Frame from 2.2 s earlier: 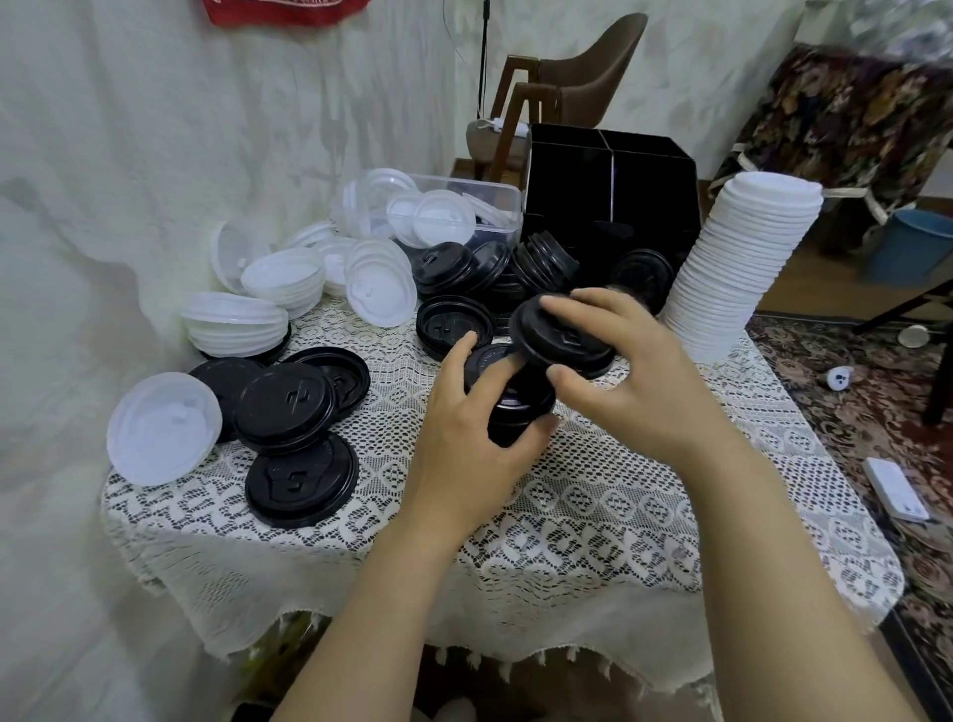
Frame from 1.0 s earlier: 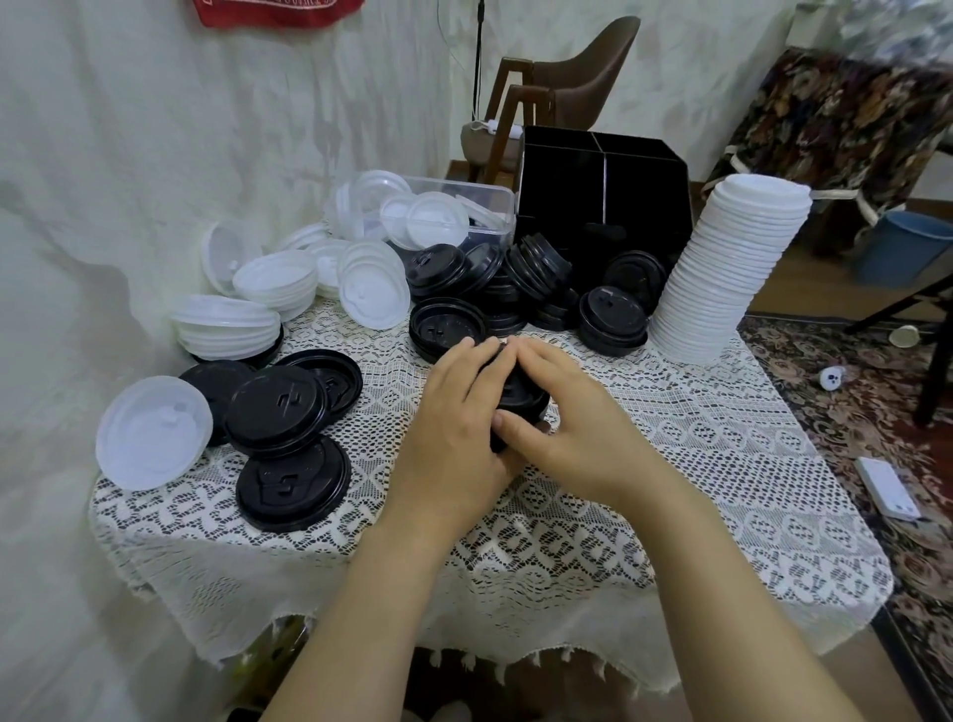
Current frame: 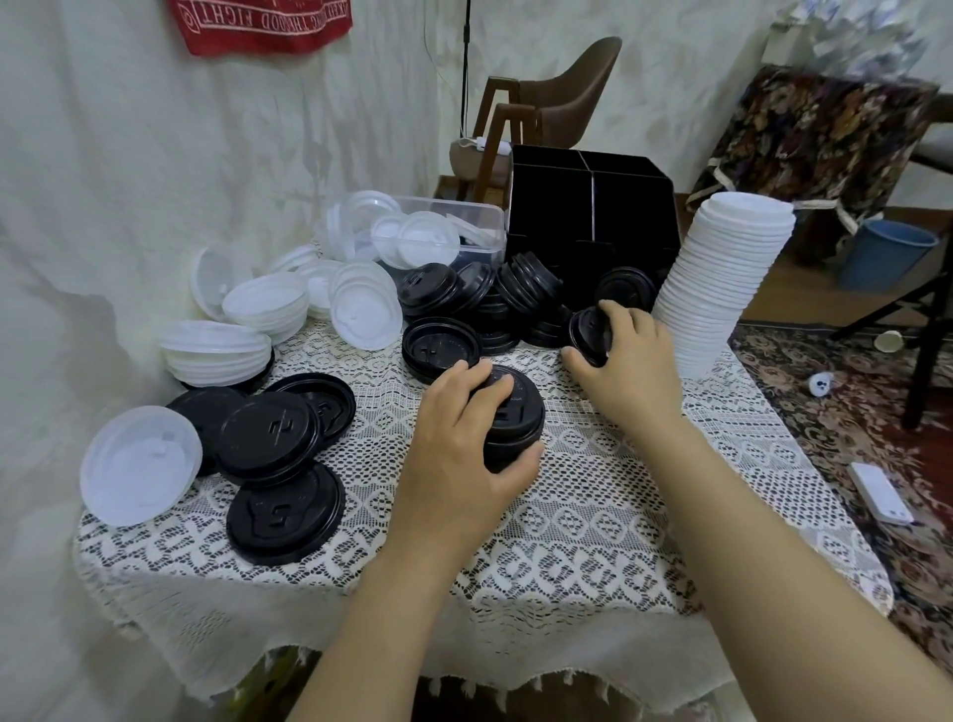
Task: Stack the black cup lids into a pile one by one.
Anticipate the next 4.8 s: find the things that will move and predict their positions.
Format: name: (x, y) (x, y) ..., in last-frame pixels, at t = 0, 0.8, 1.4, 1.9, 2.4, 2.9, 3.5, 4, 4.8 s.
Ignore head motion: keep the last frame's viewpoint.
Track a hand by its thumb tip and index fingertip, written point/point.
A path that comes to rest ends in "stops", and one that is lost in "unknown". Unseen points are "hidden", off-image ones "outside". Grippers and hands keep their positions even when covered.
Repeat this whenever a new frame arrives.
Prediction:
black cup lid: (596, 333) (587, 446) (546, 381) (496, 397) stops
black cup lid: hidden (593, 348) (593, 348) (593, 348) (593, 348) (593, 348) (585, 347) (589, 349) (587, 435)
left hand: (541, 440)/(508, 378) (535, 443)/(506, 379) (547, 436)/(468, 345) (533, 449)/(443, 343) (528, 447)/(502, 371) (551, 429)/(512, 370) stops
right hand: (566, 346)/(606, 298) (554, 471)/(577, 381) (531, 427)/(517, 330) (483, 436)/(463, 351) (483, 444)/(478, 335) (568, 391)/(593, 336) (556, 363)/(607, 303) (562, 372)/(595, 309) (552, 462)/(583, 377)

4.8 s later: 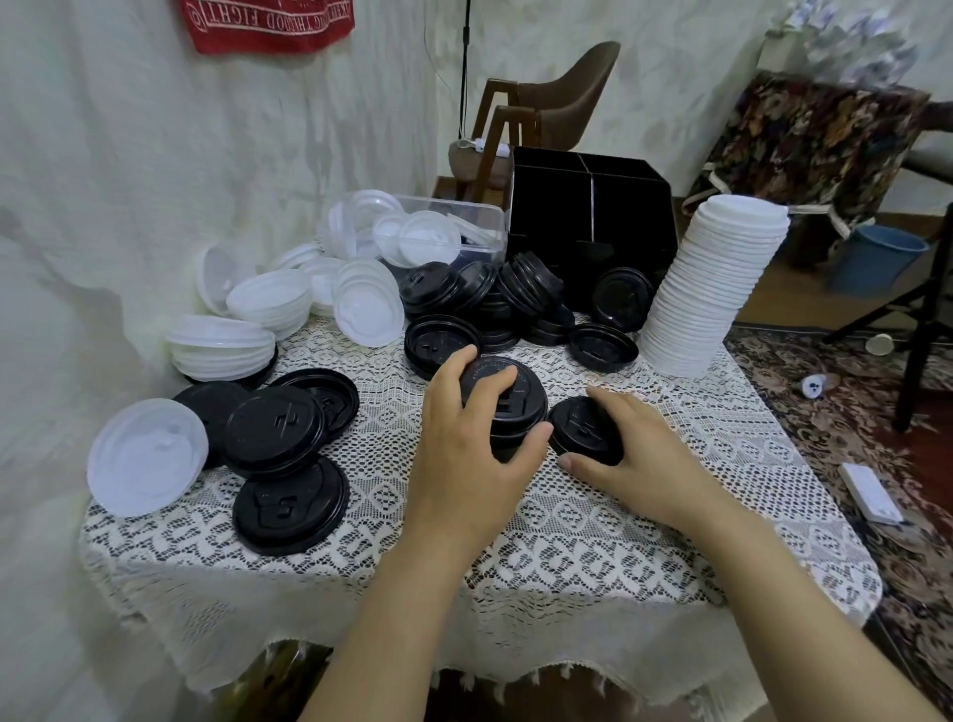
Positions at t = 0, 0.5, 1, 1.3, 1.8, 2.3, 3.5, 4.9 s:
black cup lid: (503, 392) (476, 388) hidden hidden hidden hidden hidden hidden
black cup lid: (587, 430) (541, 370) (500, 388) stops
black cup lid: (602, 347) (602, 347) (602, 347) (602, 347) (602, 347) (595, 347) (588, 418) (598, 428)
left hand: (547, 424)/(517, 367) (557, 435)/(458, 345) (539, 444)/(447, 341) (530, 431)/(480, 330) (543, 425)/(493, 349) (554, 422)/(504, 357) stops
right hand: (552, 457)/(583, 375) (524, 414)/(512, 318) (487, 435)/(472, 345) (486, 436)/(469, 347) (493, 411)/(482, 344) (581, 362)/(585, 349) (581, 446)/(547, 375) (586, 468)/(574, 384)

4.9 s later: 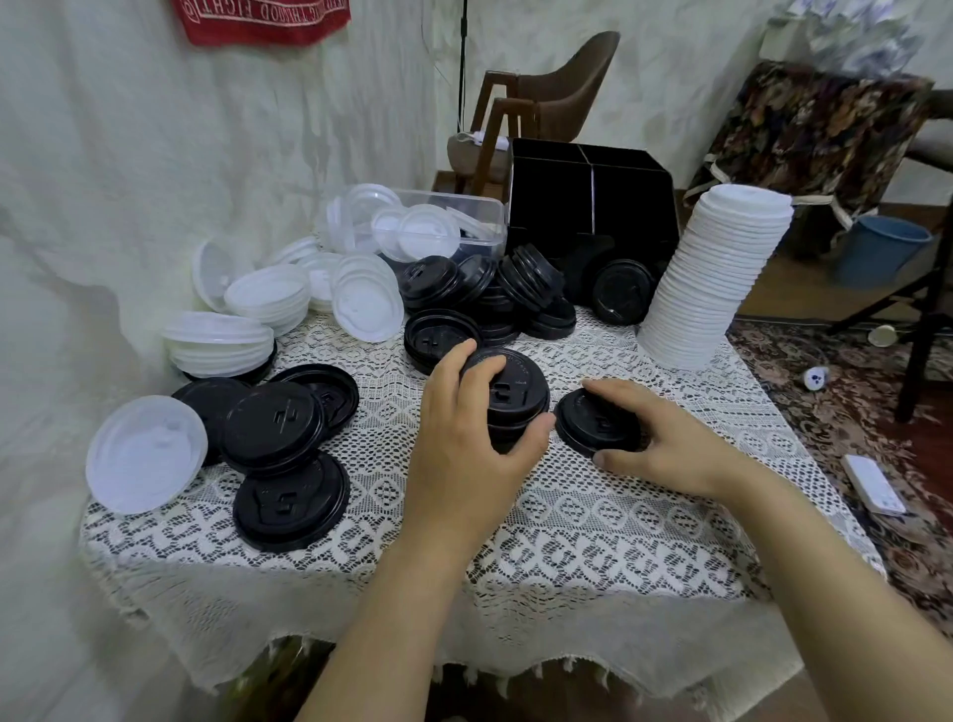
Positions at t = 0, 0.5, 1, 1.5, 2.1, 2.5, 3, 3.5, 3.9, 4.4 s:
stack of black cup lids: (511, 411) (497, 410) (498, 409) (508, 405) (509, 407) (549, 397) (563, 395) stops
black cup lid: (600, 421) (530, 356) (504, 378) (506, 380) (508, 382) (550, 368) (559, 367) stops
left hand: (550, 415)/(504, 357) (555, 419)/(452, 323) (539, 427)/(451, 330) (549, 407)/(473, 344) (524, 436)/(479, 335) (564, 430)/(532, 333) (504, 419)/(497, 337) (449, 353)/(445, 368) (459, 356)/(451, 355) (412, 321)/(424, 304)
right hand: (587, 462)/(576, 378) (514, 404)/(509, 311) (484, 427)/(472, 343) (484, 430)/(471, 353) (475, 443)/(490, 359) (529, 429)/(539, 347) (535, 425)/(552, 346) (534, 421)/(552, 342) stops

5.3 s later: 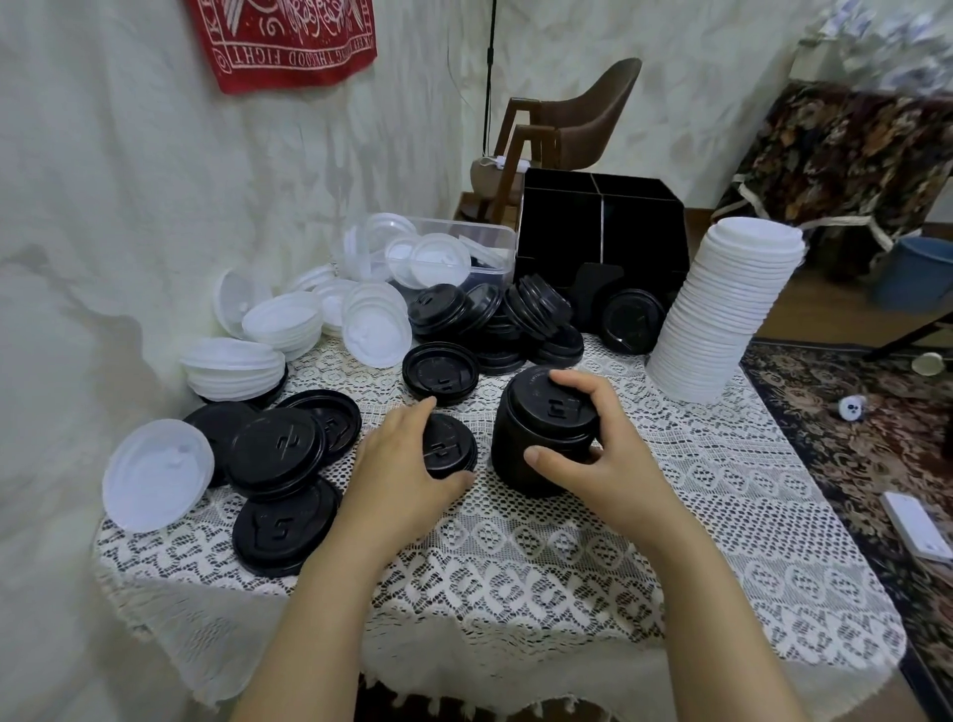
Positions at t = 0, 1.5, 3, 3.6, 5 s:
black cup lid: (441, 445) (544, 409) (537, 405) (537, 405) hidden
black cup lid: (441, 371) (441, 371) (438, 369) (440, 413) (510, 383)
left hand: (475, 466)/(430, 385) (560, 444)/(559, 368) (435, 383)/(433, 380) (441, 431)/(405, 377) (534, 419)/(497, 341)
right hand: (525, 455)/(546, 378) (506, 460)/(538, 359) (493, 452)/(537, 369) (495, 453)/(537, 370) (499, 446)/(538, 370)

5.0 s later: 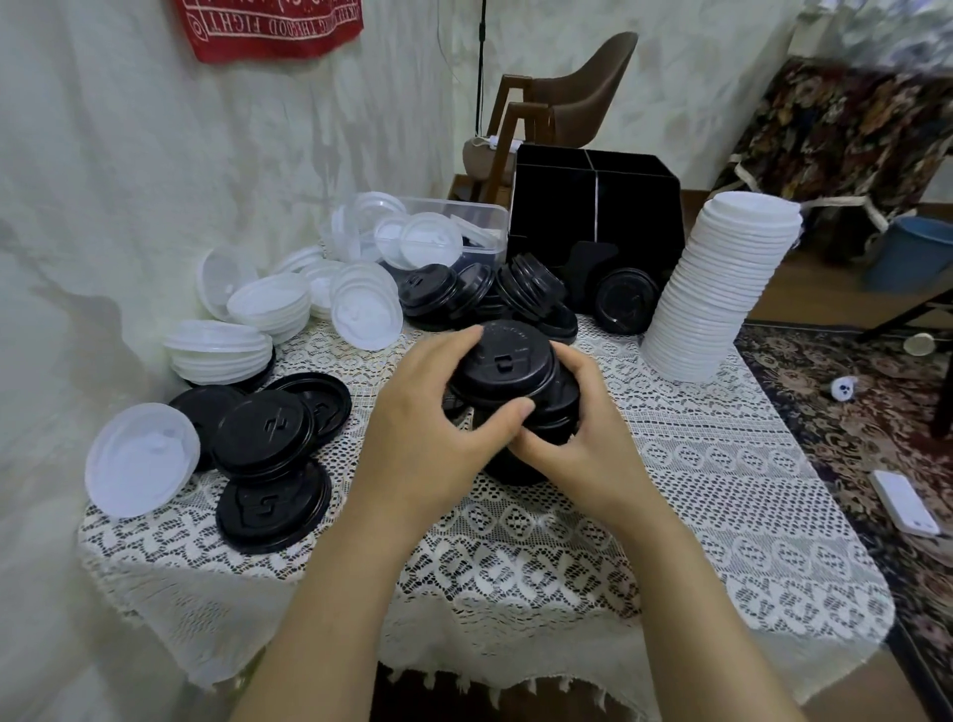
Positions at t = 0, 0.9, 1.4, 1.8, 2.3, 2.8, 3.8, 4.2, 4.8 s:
black cup lid: (502, 362) (537, 379) (536, 380) (542, 389) (529, 390) stops
black cup lid: hidden (433, 380) (433, 380) (433, 380) (433, 380) (438, 381) (402, 338) (427, 413) (429, 436)
left hand: (526, 397)/(489, 319) (561, 414)/(537, 359) (562, 416)/(549, 368) (563, 419)/(556, 378) (551, 423)/(542, 378) (447, 407)/(446, 383) (407, 361)/(406, 338) (428, 443)/(389, 379) (448, 477)/(403, 372)
right hand: (492, 427)/(531, 349) (500, 434)/(540, 351) (507, 433)/(544, 325) (502, 433)/(544, 350) (491, 429)/(537, 357) stops

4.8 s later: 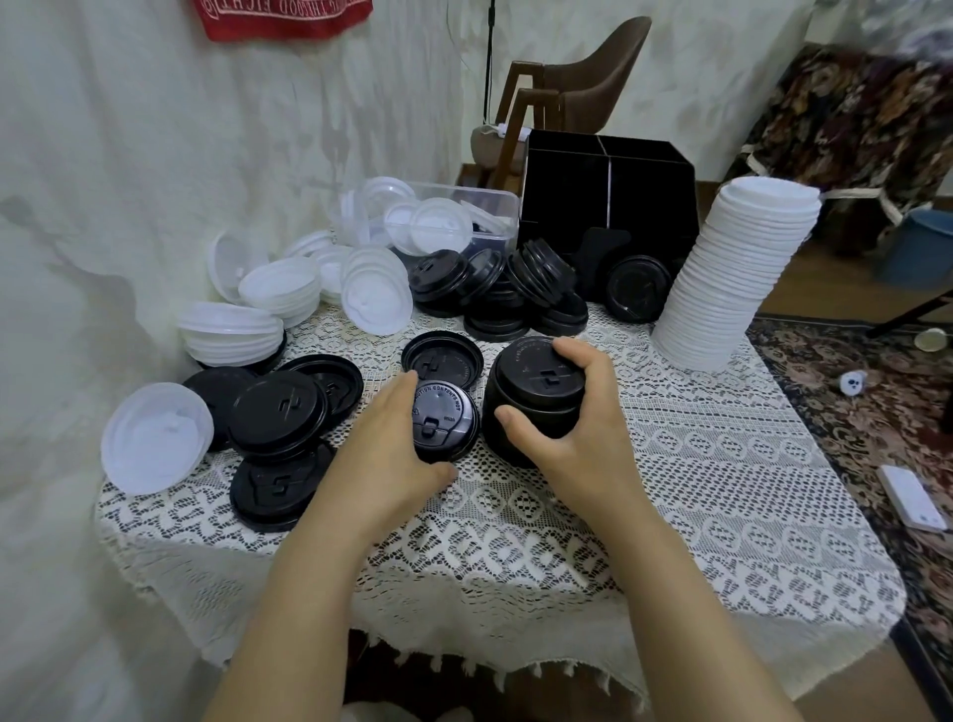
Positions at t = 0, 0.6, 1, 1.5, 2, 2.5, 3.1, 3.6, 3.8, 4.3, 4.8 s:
black cup lid: (439, 420) (476, 340) (546, 359) (548, 366) (543, 367) (542, 367) (542, 367) (542, 367) (542, 367) (542, 367) hidden
black cup lid: (442, 360) (442, 360) (442, 360) (442, 360) (442, 360) (444, 358) (431, 345) (434, 389) (437, 387) (448, 325) (552, 351)
left hand: (458, 461)/(414, 356) (507, 376)/(449, 294) (578, 388)/(532, 314) (586, 398)/(555, 331) (577, 390)/(555, 330) (449, 399)/(457, 363) (392, 334)/(402, 319) (386, 383)/(403, 372) (456, 407)/(412, 341) (477, 341)/(432, 294) (579, 382)/(536, 312)
right hand: (497, 413)/(545, 346) (510, 414)/(545, 342) (513, 419)/(561, 331) (510, 422)/(557, 346) (510, 400)/(552, 322) (500, 402)/(551, 329) (497, 403)/(548, 332) (496, 401)/(547, 333) (499, 401)/(547, 332) (509, 413)/(551, 333) (511, 416)/(544, 337)

